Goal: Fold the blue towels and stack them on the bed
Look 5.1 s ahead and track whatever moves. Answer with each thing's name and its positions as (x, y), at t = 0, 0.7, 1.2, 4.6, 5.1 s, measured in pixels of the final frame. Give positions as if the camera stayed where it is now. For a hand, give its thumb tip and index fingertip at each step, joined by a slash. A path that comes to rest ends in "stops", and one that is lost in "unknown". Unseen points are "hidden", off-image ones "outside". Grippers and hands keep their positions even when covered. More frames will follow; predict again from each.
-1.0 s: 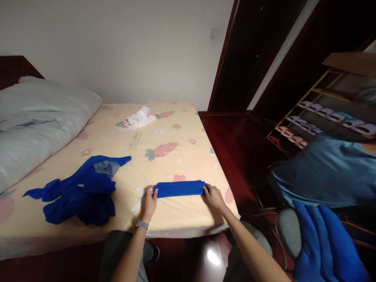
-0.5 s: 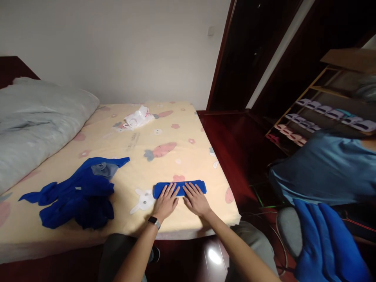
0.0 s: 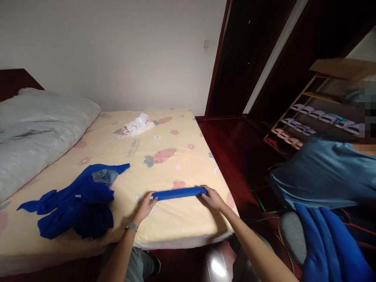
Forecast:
blue towel folded into a narrow strip: (179, 193) (196, 164) stops
blue towel with white tag: (79, 190) (79, 190) (79, 190) (220, 261) (201, 236)
left hand: (156, 197)/(158, 192) (178, 165)/(175, 162) (176, 188)/(176, 180) (121, 261)/(123, 256) (116, 230)/(117, 223)
right hand: (202, 193)/(199, 187) (219, 160)/(218, 157) (227, 181)/(226, 175) unknown

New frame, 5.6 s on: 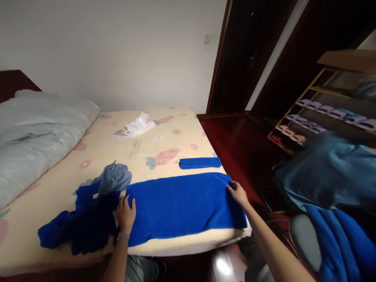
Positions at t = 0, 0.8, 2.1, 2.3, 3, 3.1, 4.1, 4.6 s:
blue towel with white tag: (183, 206) (185, 209) (181, 208) (180, 207) (183, 207) (182, 208) (154, 214) (152, 215)
bunch of crumpled blue and gray towels: (93, 210) (89, 210) (80, 202) stops
left hand: (132, 200)/(129, 197) (118, 205)/(113, 198) (149, 218)/(147, 214) (220, 238)/(218, 226) (260, 241)/(257, 235) (251, 238)/(253, 232) (117, 241)/(118, 241) (118, 240)/(119, 244)

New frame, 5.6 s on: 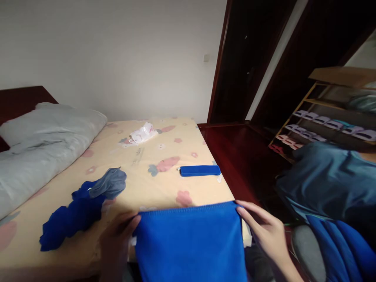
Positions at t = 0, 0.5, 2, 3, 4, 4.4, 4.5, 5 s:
blue towel with white tag: (191, 243) (185, 219) (187, 220) (187, 215) stops
left hand: (137, 218)/(135, 215) (162, 213)/(159, 219) (159, 258)/(161, 250) (158, 245)/(159, 241) (159, 241)/(159, 242) (166, 251)/(168, 239) (174, 256)/(177, 239) (174, 256)/(175, 237)
right hand: (239, 210)/(236, 203) (208, 209)/(209, 211) (223, 253)/(218, 246) (222, 242)/(217, 236) (218, 235)/(219, 234) (218, 238)/(219, 231) (207, 248)/(206, 236) (199, 254)/(196, 236)

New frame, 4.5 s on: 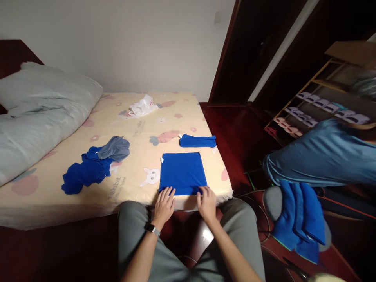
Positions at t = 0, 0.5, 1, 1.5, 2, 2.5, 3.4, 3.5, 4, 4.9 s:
left hand: (172, 199)/(175, 189) (172, 200)/(173, 188) (164, 204)/(166, 190) (158, 197)/(162, 191) (160, 196)/(164, 189) (158, 194)/(163, 190) (159, 191)/(158, 187) (159, 191)/(159, 189) (161, 194)/(162, 191) (177, 202)/(180, 190)
right hand: (198, 194)/(197, 188) (191, 199)/(189, 188) (203, 197)/(200, 187) (215, 198)/(212, 186) (208, 196)/(203, 187) (212, 193)/(205, 186) (210, 187)/(208, 185) (211, 187)/(209, 186) (207, 188)/(208, 184) (194, 200)/(190, 188)

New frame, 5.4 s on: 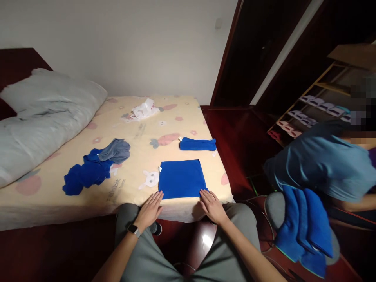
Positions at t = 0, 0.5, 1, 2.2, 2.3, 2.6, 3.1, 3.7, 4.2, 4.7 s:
left hand: (162, 207)/(166, 194) (172, 205)/(176, 192) (158, 201)/(163, 192) (158, 193)/(158, 189) (158, 193)/(159, 191) (157, 195)/(160, 190) (174, 200)/(177, 189) (175, 194)/(176, 184) (177, 196)/(180, 185) (178, 196)/(181, 186)
right hand: (202, 202)/(198, 191) (191, 202)/(189, 189) (205, 199)/(200, 188) (207, 191)/(205, 186) (207, 191)/(205, 184) (206, 191)/(206, 187) (193, 199)/(190, 188) (194, 192)/(191, 183) (201, 164)/(200, 165) (200, 168)/(200, 165)

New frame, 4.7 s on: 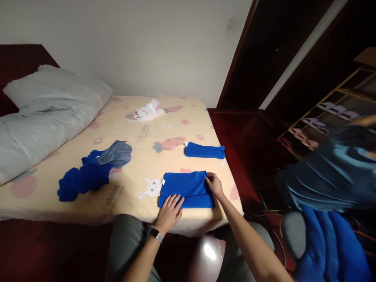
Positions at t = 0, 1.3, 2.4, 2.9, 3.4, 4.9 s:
blue towel with white tag: (186, 190) (186, 188) (186, 190) (187, 189) (187, 197) (188, 195)
left hand: (182, 209)/(185, 198) (162, 208)/(170, 199) (164, 171)/(166, 171) (167, 209)/(172, 199) (161, 212)/(169, 206) (178, 212)/(182, 200)
right hand: (206, 177)/(207, 173) (212, 207)/(204, 198) (209, 173)/(208, 174) (209, 213)/(203, 202) (216, 215)/(206, 207) (204, 210)/(200, 199)

